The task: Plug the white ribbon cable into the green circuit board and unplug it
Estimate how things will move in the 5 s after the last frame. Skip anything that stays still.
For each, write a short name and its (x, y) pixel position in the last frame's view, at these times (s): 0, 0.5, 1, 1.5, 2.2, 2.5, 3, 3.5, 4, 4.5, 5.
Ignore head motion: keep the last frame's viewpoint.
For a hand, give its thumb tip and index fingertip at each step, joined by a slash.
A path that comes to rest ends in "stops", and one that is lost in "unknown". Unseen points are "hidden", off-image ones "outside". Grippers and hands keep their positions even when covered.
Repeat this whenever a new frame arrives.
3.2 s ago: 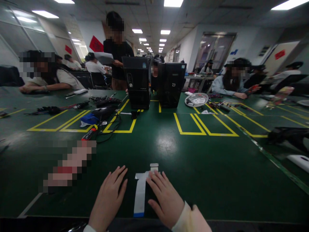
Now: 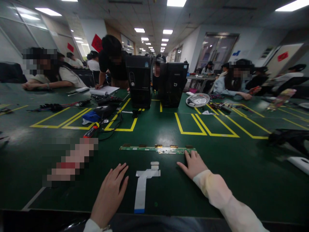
white ribbon cable: (142, 181) (142, 181) (146, 179) (153, 175) (154, 174) stops
long green circuit board: (157, 150) (151, 152) (151, 152) (151, 152) (152, 151) stops
left hand: (128, 178)/(129, 166) (128, 178)/(129, 166) (151, 181)/(154, 168) (170, 181)/(170, 168) unknown
right hand: (177, 162)/(186, 151) (174, 162)/(179, 151) (176, 163)/(172, 153) (174, 166)/(171, 154) (174, 166)/(170, 155) (174, 166)/(170, 155) (174, 168)/(170, 156) (174, 168)/(170, 156) (174, 167)/(170, 155) (173, 169)/(167, 159) (173, 177)/(167, 162)

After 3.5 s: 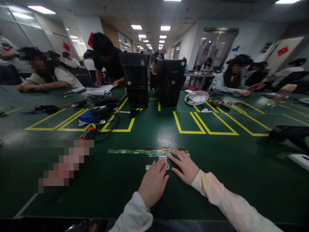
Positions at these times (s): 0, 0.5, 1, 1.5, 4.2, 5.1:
white ribbon cable: (153, 175) (154, 174) (153, 175) (155, 175) hidden (146, 182)
long green circuit board: (148, 153) (148, 153) (148, 153) (149, 154) (260, 150) (260, 150)
left hand: (167, 175)/(169, 165) (163, 172)/(165, 160) (129, 179)/(132, 167) stops
right hand: (172, 168)/(168, 156) (172, 168)/(168, 155) (171, 170)/(165, 160) (171, 178)/(165, 163) unknown

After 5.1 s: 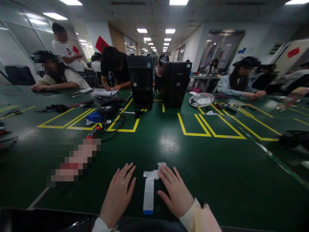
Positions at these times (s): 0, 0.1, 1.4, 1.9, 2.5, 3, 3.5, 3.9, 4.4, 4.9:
white ribbon cable: (150, 182) (150, 182) (150, 180) (150, 180) (150, 180) (150, 180) (150, 180) (152, 179) (153, 177) (153, 176)
long green circuit board: (270, 155) (270, 155) hidden hidden (231, 156) (164, 154) (150, 154) stops
left hand: (135, 179)/(136, 166) (135, 178)/(136, 166) (135, 178)/(136, 166) (135, 179)/(136, 166) (135, 178)/(136, 166) (135, 178)/(136, 166) (135, 179)/(136, 166) (152, 180)/(155, 169) (169, 181)/(169, 169) (171, 181)/(169, 167)

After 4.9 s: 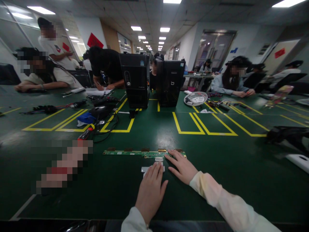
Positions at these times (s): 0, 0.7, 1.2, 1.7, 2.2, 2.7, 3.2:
left hand: (166, 180)/(164, 166) (167, 180)/(164, 167) (166, 179)/(164, 166) (158, 174)/(166, 166) (156, 173)/(166, 167) (140, 178)/(146, 165) (124, 183)/(127, 171)

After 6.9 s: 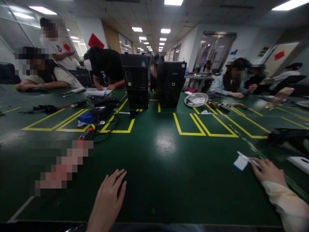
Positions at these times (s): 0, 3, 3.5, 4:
white ribbon cable: (244, 159) (142, 184) stops
long green circuit board: (256, 151) hidden (226, 160) hidden

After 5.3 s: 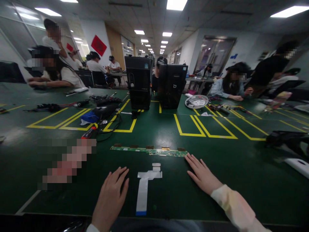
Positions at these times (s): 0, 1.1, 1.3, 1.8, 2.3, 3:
white ribbon cable: (144, 182) (147, 177) (152, 173) stops
left hand: (129, 181)/(129, 169) (161, 184)/(164, 170) (166, 182)/(168, 168) (168, 179)/(168, 164) stops
right hand: (188, 171)/(184, 157) (175, 163)/(168, 155) stops

